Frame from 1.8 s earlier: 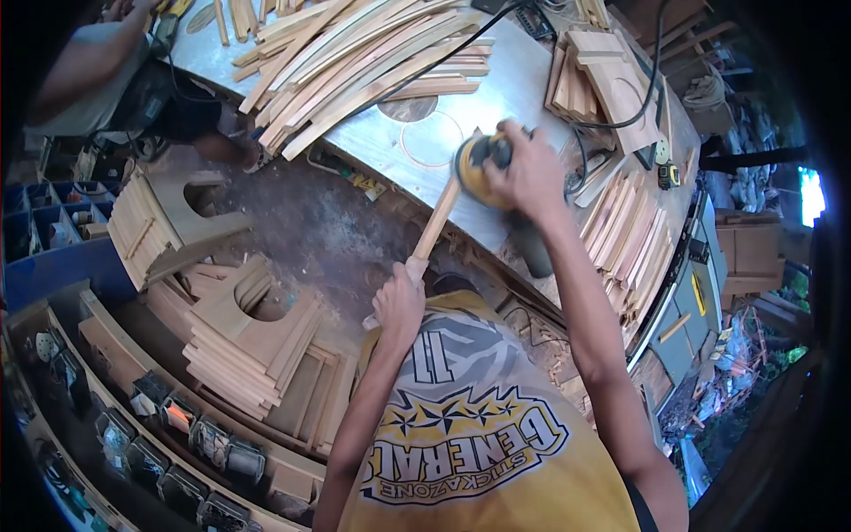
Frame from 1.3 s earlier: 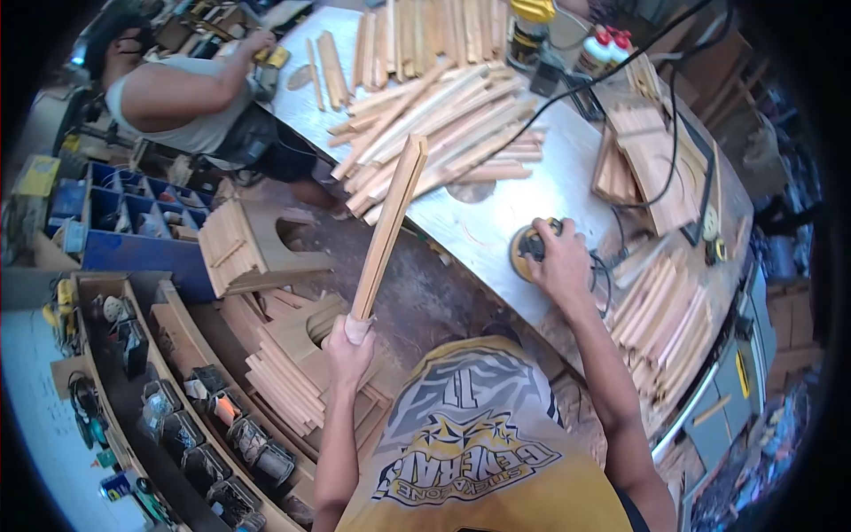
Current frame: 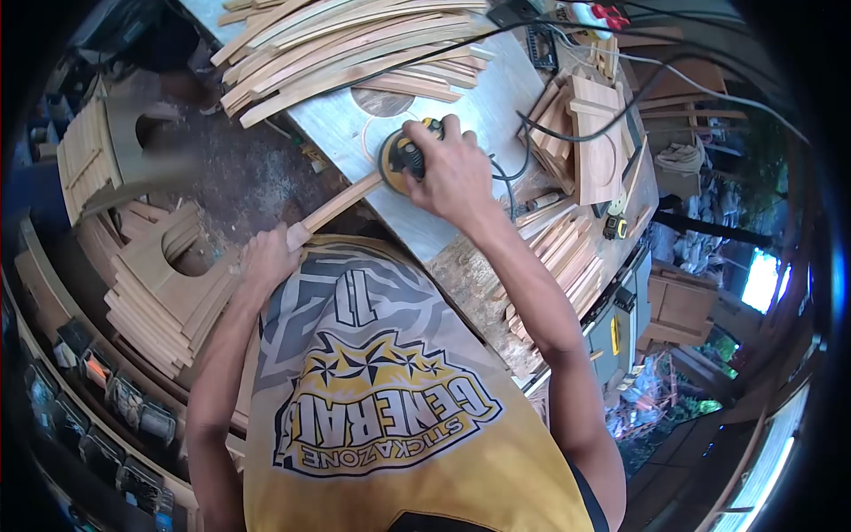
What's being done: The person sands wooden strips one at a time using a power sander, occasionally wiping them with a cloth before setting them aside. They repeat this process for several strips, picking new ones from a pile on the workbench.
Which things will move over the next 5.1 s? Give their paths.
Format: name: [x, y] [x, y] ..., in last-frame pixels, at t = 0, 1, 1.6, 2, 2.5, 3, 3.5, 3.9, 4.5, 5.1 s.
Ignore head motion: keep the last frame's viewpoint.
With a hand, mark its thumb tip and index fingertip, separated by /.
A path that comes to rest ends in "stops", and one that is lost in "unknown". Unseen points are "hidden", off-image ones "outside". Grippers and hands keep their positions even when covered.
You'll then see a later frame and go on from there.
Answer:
yellow and black power sander: [412, 157] [478, 132] [452, 140] [461, 135] [480, 157] [480, 157] [480, 157] [480, 157] [480, 157] [492, 174]
small beige cloth: [296, 235] [231, 292] [233, 272] [306, 12] [302, 79] [263, 106] [261, 78] [308, 111] [341, 238] [342, 271]
grooved wooden strip: [346, 199] [282, 187] [253, 101] [360, 64] stops
grooved wooden strip: hidden hidden hidden hidden hidden outside outside outside [383, 123] [395, 201]
left hand: [295, 245]/[283, 235] [243, 291]/[226, 284] [263, 255]/[244, 252] [329, 15]/outside [339, 77]/[333, 81] [254, 64]/[272, 78] [230, 47]/[259, 49] [273, 61]/[326, 66] [352, 226]/[348, 229] [357, 270]/[350, 263]
right hand: [412, 172]/[409, 131] [481, 132]/[494, 98] [458, 146]/[475, 111] [462, 142]/[487, 108] outside outside outside [344, 109]/[333, 104] [373, 261]/[377, 257] [496, 184]/[517, 139]

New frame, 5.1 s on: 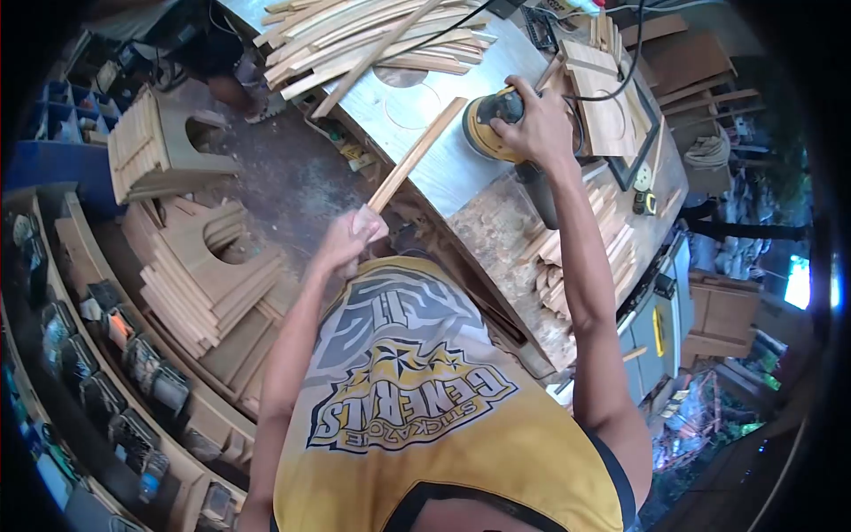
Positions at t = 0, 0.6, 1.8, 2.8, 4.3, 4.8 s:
yellow and black power sander: [500, 124] [449, 151] [466, 128] [475, 161] [491, 113] [467, 136]
small beige cloth: [364, 222] [387, 195] [370, 235] [339, 249] [334, 219] [332, 225]
grooved wooden strip: [414, 156] [408, 179] [413, 188] [398, 218] [406, 173] [394, 193]
left hand: [378, 219]/[373, 218] [389, 208]/[374, 202] [370, 243]/[360, 240] [338, 261]/[332, 252] [338, 230]/[326, 227] [333, 234]/[323, 229]
right hand: [497, 118]/[508, 78] [435, 154]/[439, 116] [459, 117]/[464, 85] [464, 159]/[461, 122] [491, 107]/[489, 73] [459, 130]/[458, 97]

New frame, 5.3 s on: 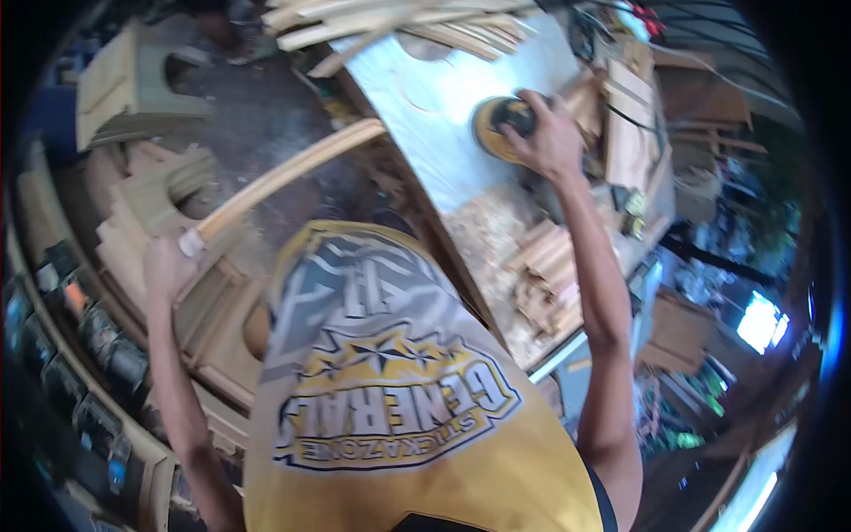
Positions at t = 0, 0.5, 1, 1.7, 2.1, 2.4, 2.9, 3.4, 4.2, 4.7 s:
yellow and black power sander: [508, 128] [488, 101] [502, 142] [465, 137] [470, 119] [513, 104] [468, 115] [475, 107] [517, 106] [501, 175]
small beige cloth: [191, 243] [151, 308] [230, 267] [345, 210] [337, 209] [324, 237] [331, 236] [321, 240] [268, 266] [360, 176]
grooved wooden strip: [285, 173] [315, 125] [363, 144] [390, 170] [394, 134] [388, 159] [384, 175] [380, 175] [347, 115] [440, 135]
left hand: [203, 245]/[193, 241] [174, 292]/[155, 293] [253, 258]/[233, 255] [349, 216]/[335, 215] [345, 217]/[332, 216] [331, 240]/[320, 237] [338, 241]/[326, 239] [328, 246]/[315, 243] [293, 241]/[277, 248] [364, 183]/[349, 175]
right hand: [508, 124]/[520, 93] [473, 98]/[495, 63] [492, 145]/[507, 109] [466, 140]/[476, 101] [467, 113]/[478, 76] [510, 99]/[525, 66] [471, 110]/[476, 72] [474, 101]/[484, 63] [505, 102]/[523, 65] [501, 178]/[511, 141]

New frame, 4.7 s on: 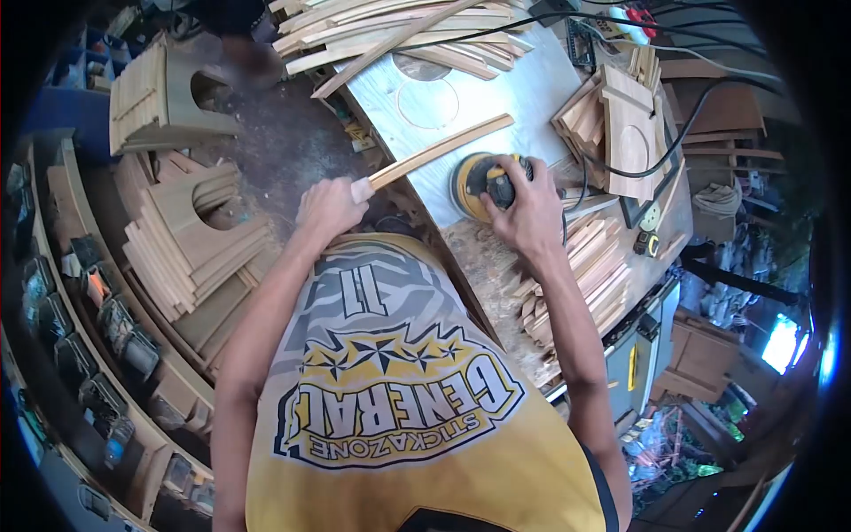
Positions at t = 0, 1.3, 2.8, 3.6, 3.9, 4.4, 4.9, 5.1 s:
yellow and black power sander: [488, 185] [468, 129] [535, 118] [486, 122] [428, 138] [441, 130] [448, 135] [424, 140]
small beige cloth: [360, 190] [352, 199] [387, 212] [331, 202] [320, 194] [308, 200] [323, 186] [319, 188]
grooved wooden strip: [436, 150] [408, 170] [414, 104] [396, 166] [376, 175] [379, 176] [384, 169] [376, 177]
left hand: [363, 197]/[350, 190] [350, 211]/[339, 206] [392, 188]/[397, 200] [337, 211]/[320, 204] [322, 206]/[306, 198] [306, 207]/[295, 201] [319, 199]/[306, 188] [314, 198]/[303, 186]
right hand: [490, 189]/[498, 151] [469, 119]/[485, 83] [389, 214]/[383, 207] [489, 116]/[501, 73] [428, 137]/[432, 97] [438, 127]/[443, 91] [446, 132]/[445, 97] [427, 144]/[418, 110]

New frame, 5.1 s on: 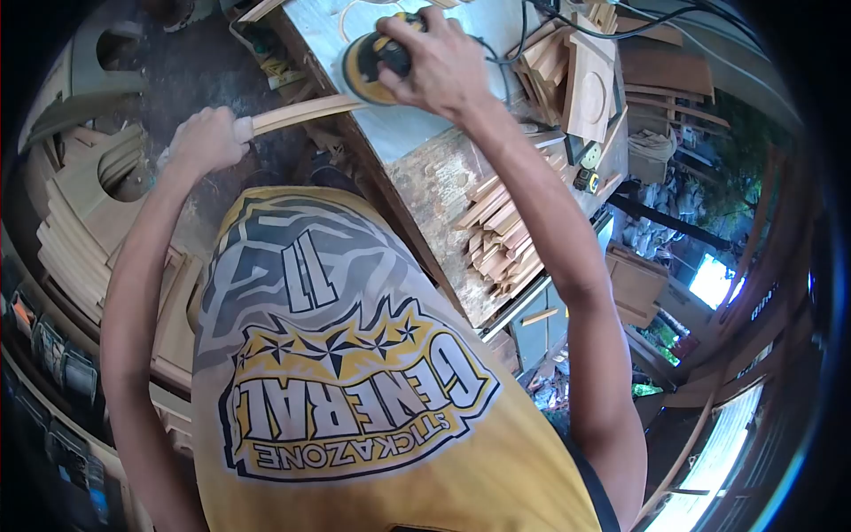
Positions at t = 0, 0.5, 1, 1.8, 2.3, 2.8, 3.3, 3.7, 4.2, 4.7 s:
yellow and black power sander: [380, 65] [383, 74] [409, 76] [449, 56] [447, 42] [458, 75] [457, 41] [460, 64] stops
small beige cloth: [243, 129] [249, 131] [233, 148] [168, 174] outside [192, 21] outside outside outside [376, 14]
grooved wooden strip: [263, 8] [263, 8] [263, 8] [263, 8] [263, 8] [263, 8] outside outside stops
grooved wooden strip: [304, 112] [313, 111] [301, 118] outside outside outside outside stops
left hand: [238, 142]/[224, 130] [242, 145]/[228, 136] [237, 153]/[220, 148] [208, 133]/[169, 158] outside [222, 15]/[196, 20] outside outside outside [394, 30]/[385, 5]
right hand: [385, 69]/[380, 30] [377, 86]/[373, 48] [413, 89]/[417, 52] [459, 61]/[485, 27] [474, 55]/[489, 19] [480, 65]/[510, 39] [488, 8]/outside unknown

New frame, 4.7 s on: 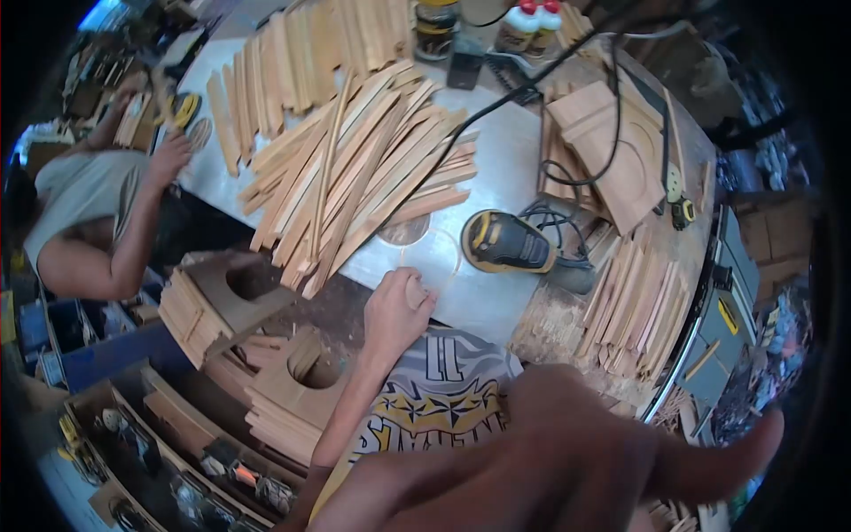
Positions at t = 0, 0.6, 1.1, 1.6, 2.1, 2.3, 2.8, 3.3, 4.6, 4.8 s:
yellow and black power sander: [508, 243] [508, 243] [508, 243] [508, 243] [508, 243] [508, 243] [508, 243] [503, 249] [461, 297] [456, 303]
small beige cloth: [415, 291] [412, 321] [345, 315] [334, 287] [457, 358] [456, 361] [409, 402] [406, 367] [431, 340] [430, 340]
pale wooden strip: hidden [380, 2] [394, 16] [308, 209] [432, 261] [459, 257] [422, 313] [434, 320] [445, 336] [442, 339]
left hand: [433, 294]/[415, 277] [414, 326]/[408, 310] [325, 312]/[339, 298] [278, 282]/[318, 249] [458, 366]/[458, 338] [459, 369]/[453, 344] [409, 402]/[406, 382] [420, 375]/[405, 371] [437, 353]/[418, 348] [435, 352]/[417, 348]
right hand: [739, 455]/outside [388, 29]/[394, 27] [378, 36]/[382, 38] [384, 347]/[376, 321] [461, 366]/[457, 360] [458, 367]/[454, 361] [523, 300]/[540, 263] [487, 273]/[477, 233] [457, 324]/[437, 303] [462, 336]/[444, 314]

